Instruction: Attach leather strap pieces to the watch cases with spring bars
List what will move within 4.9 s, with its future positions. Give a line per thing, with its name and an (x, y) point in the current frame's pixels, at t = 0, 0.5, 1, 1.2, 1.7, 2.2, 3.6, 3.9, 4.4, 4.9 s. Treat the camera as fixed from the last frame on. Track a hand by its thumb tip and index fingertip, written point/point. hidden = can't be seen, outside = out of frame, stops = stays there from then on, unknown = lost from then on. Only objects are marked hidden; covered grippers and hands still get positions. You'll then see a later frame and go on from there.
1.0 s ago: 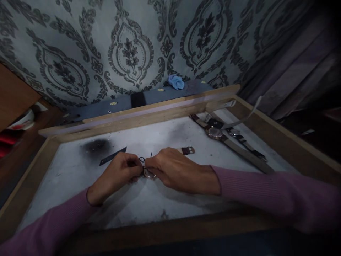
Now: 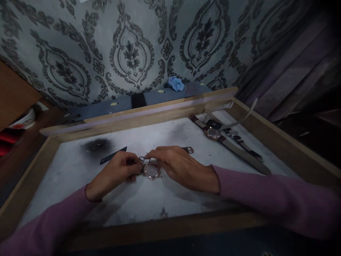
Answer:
round metal watch case: (151, 171) (152, 171) (153, 170) (151, 171) (148, 174) (147, 164) (146, 168) stops
dark leather strap piece: (142, 169) (140, 169) (138, 168) (136, 167) (135, 167) (133, 163) (134, 167) stops
left hand: (145, 169)/(142, 171) (142, 168)/(141, 170) (142, 167)/(139, 170) (139, 168)/(138, 169) (137, 167)/(135, 170) (136, 164)/(135, 167) (138, 167)/(138, 171) stops
right hand: (157, 160)/(147, 162) (157, 160)/(156, 162) (152, 176)/(155, 168) (154, 175)/(155, 171) (152, 171)/(152, 172) (146, 163)/(146, 160) (142, 168)/(141, 169) (141, 167)/(141, 169) (144, 169)/(138, 169) (146, 169)/(139, 169)

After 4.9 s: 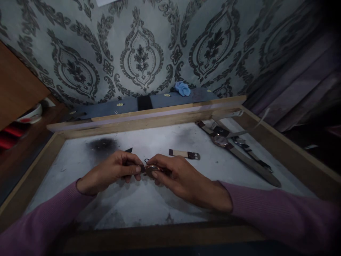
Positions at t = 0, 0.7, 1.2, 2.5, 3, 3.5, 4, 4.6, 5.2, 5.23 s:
left hand: (145, 170)/(145, 174) (145, 168)/(145, 172) (146, 169)/(145, 172) (145, 170)/(148, 173) (145, 169)/(148, 173) (145, 164)/(145, 164) (145, 163)/(144, 164) (144, 163)/(146, 164) stops

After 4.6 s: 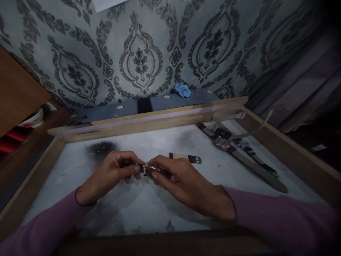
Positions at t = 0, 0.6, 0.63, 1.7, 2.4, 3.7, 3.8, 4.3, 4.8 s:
dark leather strap piece: (141, 169) (141, 170) (141, 170) (142, 170) (142, 171) (143, 175) stops
left hand: (143, 168)/(145, 169) (143, 168)/(146, 169) (143, 168)/(146, 169) (145, 169)/(146, 171) (146, 171)/(143, 170) (147, 176)/(146, 177) (146, 176)/(146, 177) (146, 175)/(146, 178) (149, 174)/(146, 177)
right hand: (154, 173)/(148, 173) (153, 174)/(148, 173) (153, 173)/(148, 174) (151, 171)/(145, 170) (149, 170)/(145, 172) (146, 174)/(148, 179) (146, 174)/(148, 179) (146, 173)/(149, 180) (149, 173)/(150, 180)

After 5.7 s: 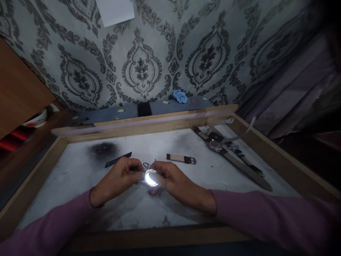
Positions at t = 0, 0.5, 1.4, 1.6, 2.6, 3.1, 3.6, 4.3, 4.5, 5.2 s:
round metal watch case: (151, 178) (148, 180) (146, 183) (147, 183) stops
dark leather strap piece: (142, 176) (140, 178) (137, 181) (139, 181) hidden hidden hidden hidden hidden hidden
thin metal pin tool: (155, 161) (153, 168) (152, 168) (149, 174) (154, 163) stops
left hand: (146, 176)/(144, 181) (144, 177)/(140, 181) (140, 179)/(138, 183) (141, 180)/(138, 184) (144, 180)/(142, 183) stops
right hand: (145, 174)/(150, 180) (157, 164)/(154, 169) (158, 168)/(158, 170) (155, 176)/(152, 177) (154, 182)/(147, 185) (154, 182)/(147, 186) (154, 182)/(152, 189) (155, 182)/(147, 185) stops

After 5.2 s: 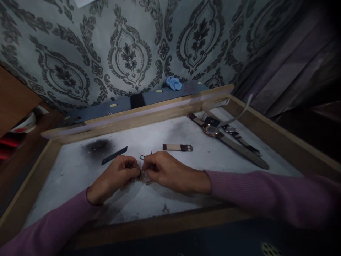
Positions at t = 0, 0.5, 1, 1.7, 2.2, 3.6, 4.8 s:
round metal watch case: (146, 176) (147, 177) (147, 178) (146, 169) (146, 169) (147, 162) (145, 161)
dark leather strap piece: hidden hidden hidden (138, 169) (136, 168) (132, 161) (134, 162)
left hand: (142, 173)/(139, 176) (142, 172)/(140, 176) (141, 174)/(139, 176) (141, 167)/(136, 172) (137, 169)/(138, 170) (136, 162)/(133, 164) (137, 161)/(136, 164)
right hand: (151, 174)/(144, 178) (151, 172)/(148, 179) (152, 173)/(149, 181) (146, 164)/(145, 168) (143, 167)/(144, 167) (141, 159)/(145, 161) (145, 162)/(147, 163)

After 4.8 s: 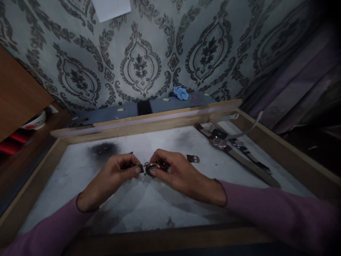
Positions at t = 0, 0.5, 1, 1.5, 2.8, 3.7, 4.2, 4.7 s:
round metal watch case: (152, 169) (151, 169) (151, 169) (151, 173) (153, 176) (152, 178) (152, 174) (153, 172)
dark leather strap piece: (141, 169) (142, 169) (142, 170) (143, 173) (144, 175) (144, 176) (144, 174) (143, 171)
left hand: (144, 169)/(142, 171) (144, 170)/(143, 172) (144, 170)/(143, 174) (146, 174)/(145, 179) (145, 176)/(147, 181) (146, 177)/(144, 183) (147, 172)/(146, 179) (145, 169)/(146, 175)
right hand: (152, 170)/(154, 171) (151, 170)/(153, 171) (151, 171)/(153, 172) (150, 172)/(153, 172) (150, 175)/(153, 173) (149, 176)/(152, 176) (151, 174)/(153, 174) (151, 172)/(154, 173)

